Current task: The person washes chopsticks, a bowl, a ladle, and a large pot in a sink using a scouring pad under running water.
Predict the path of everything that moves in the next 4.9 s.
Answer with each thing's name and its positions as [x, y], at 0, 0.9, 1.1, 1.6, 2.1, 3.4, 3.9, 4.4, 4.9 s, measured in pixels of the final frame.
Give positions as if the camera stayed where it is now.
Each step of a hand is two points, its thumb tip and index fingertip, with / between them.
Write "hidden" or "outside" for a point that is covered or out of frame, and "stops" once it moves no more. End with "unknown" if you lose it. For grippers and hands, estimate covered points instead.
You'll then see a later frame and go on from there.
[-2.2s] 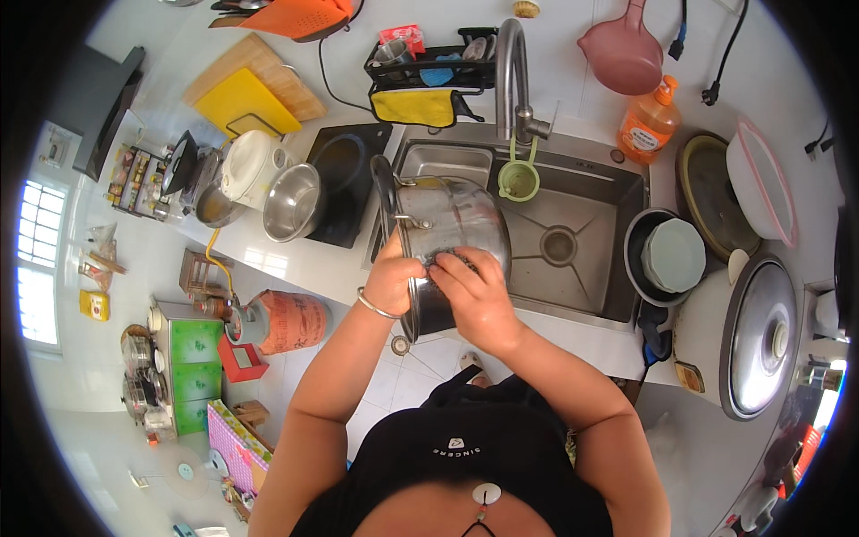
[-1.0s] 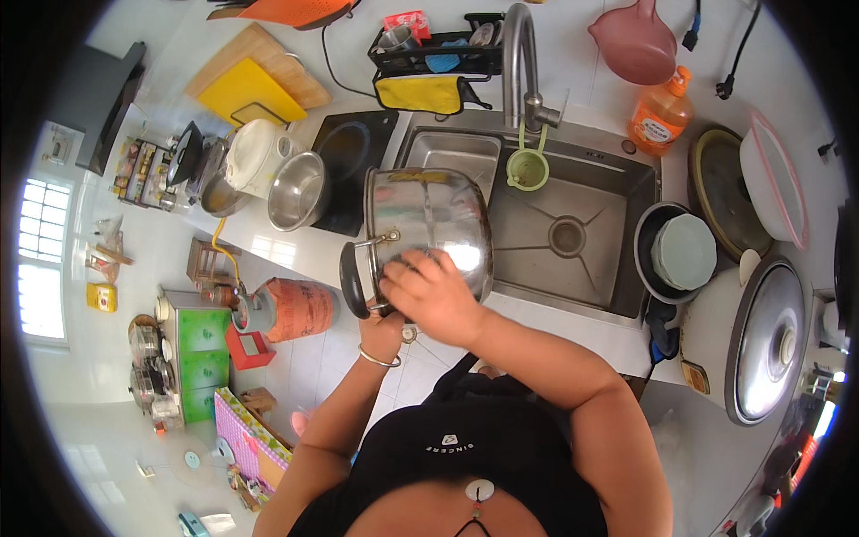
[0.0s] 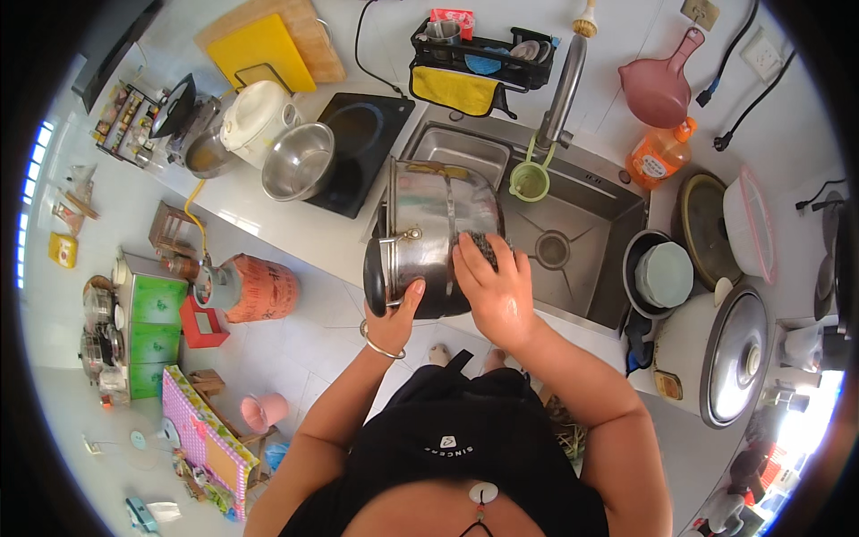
large stainless steel pot with black handles: [440, 236] [436, 239] [442, 234] [438, 237] [434, 238] [432, 257] [434, 273] [419, 269] [438, 256]
steel wool scouring pad: [481, 248] [481, 224] [471, 279] [496, 268] [503, 237] hidden [410, 209] [418, 193] [483, 183]
left hand: [420, 287]/[414, 279] [419, 281]/[414, 272] [422, 277]/[418, 267] [421, 276]/[417, 270] [419, 279]/[414, 270] [426, 329]/[426, 325] [428, 359]/[424, 353] [352, 312]/[353, 291] [410, 233]/[418, 217]
right hand: [474, 273]/[460, 242] [475, 262]/[463, 235] [476, 298]/[462, 277] [491, 289]/[482, 260] [491, 273]/[483, 242] [402, 244]/[382, 228] [422, 213]/[410, 200] [428, 196]/[418, 177] [479, 188]/[479, 170]

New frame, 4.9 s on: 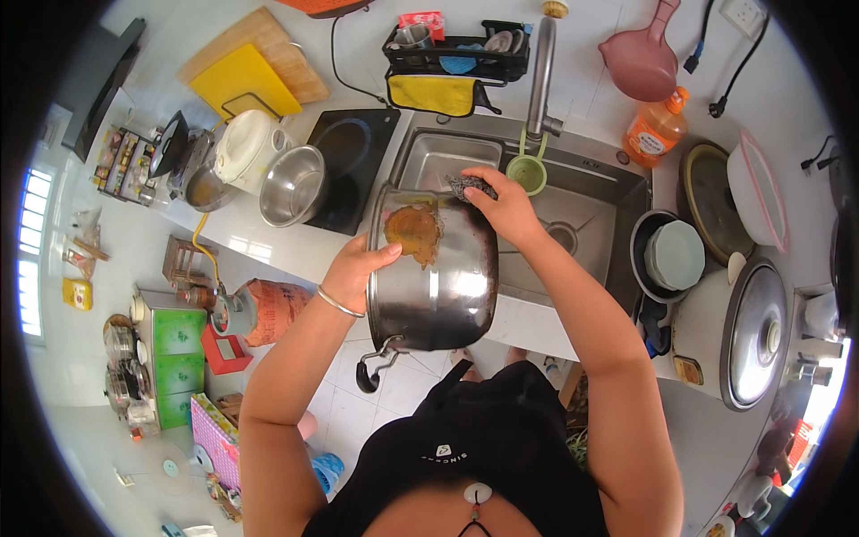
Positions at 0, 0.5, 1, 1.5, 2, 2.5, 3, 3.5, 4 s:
large stainless steel pot with black handles: [432, 268] [439, 244] [448, 258] [445, 264] [442, 260] [430, 253] [430, 254] [437, 243] [407, 260]
steel wool scouring pad: [471, 187] [432, 280] [429, 241] [425, 201] [460, 193] [462, 207] [465, 222] hidden hidden
left hand: [400, 249]/[409, 230] [386, 246]/[392, 266] [400, 281]/[397, 291] [408, 298]/[391, 287] [421, 293]/[394, 282] [410, 288]/[390, 273] [408, 284]/[388, 269] [415, 268]/[397, 260] [348, 297]/[351, 310]
right hand: [468, 192]/[467, 174] [450, 298]/[437, 280] [440, 240]/[426, 220] [423, 227]/[413, 211] [454, 198]/[448, 186] [467, 244]/[457, 234] [467, 248]/[459, 241] [470, 271]/[455, 253] [462, 269]/[442, 255]

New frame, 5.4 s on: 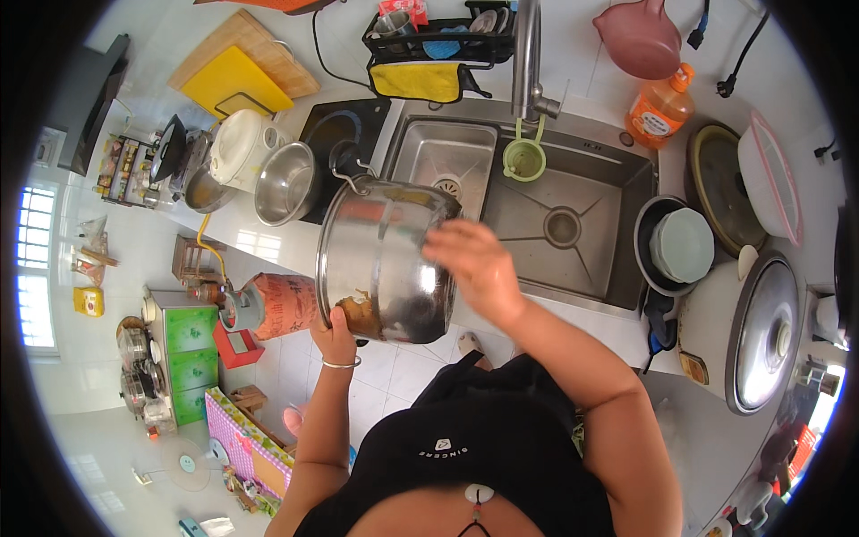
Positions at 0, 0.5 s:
right hand: [453, 251]/[434, 243] [458, 235]/[445, 225]

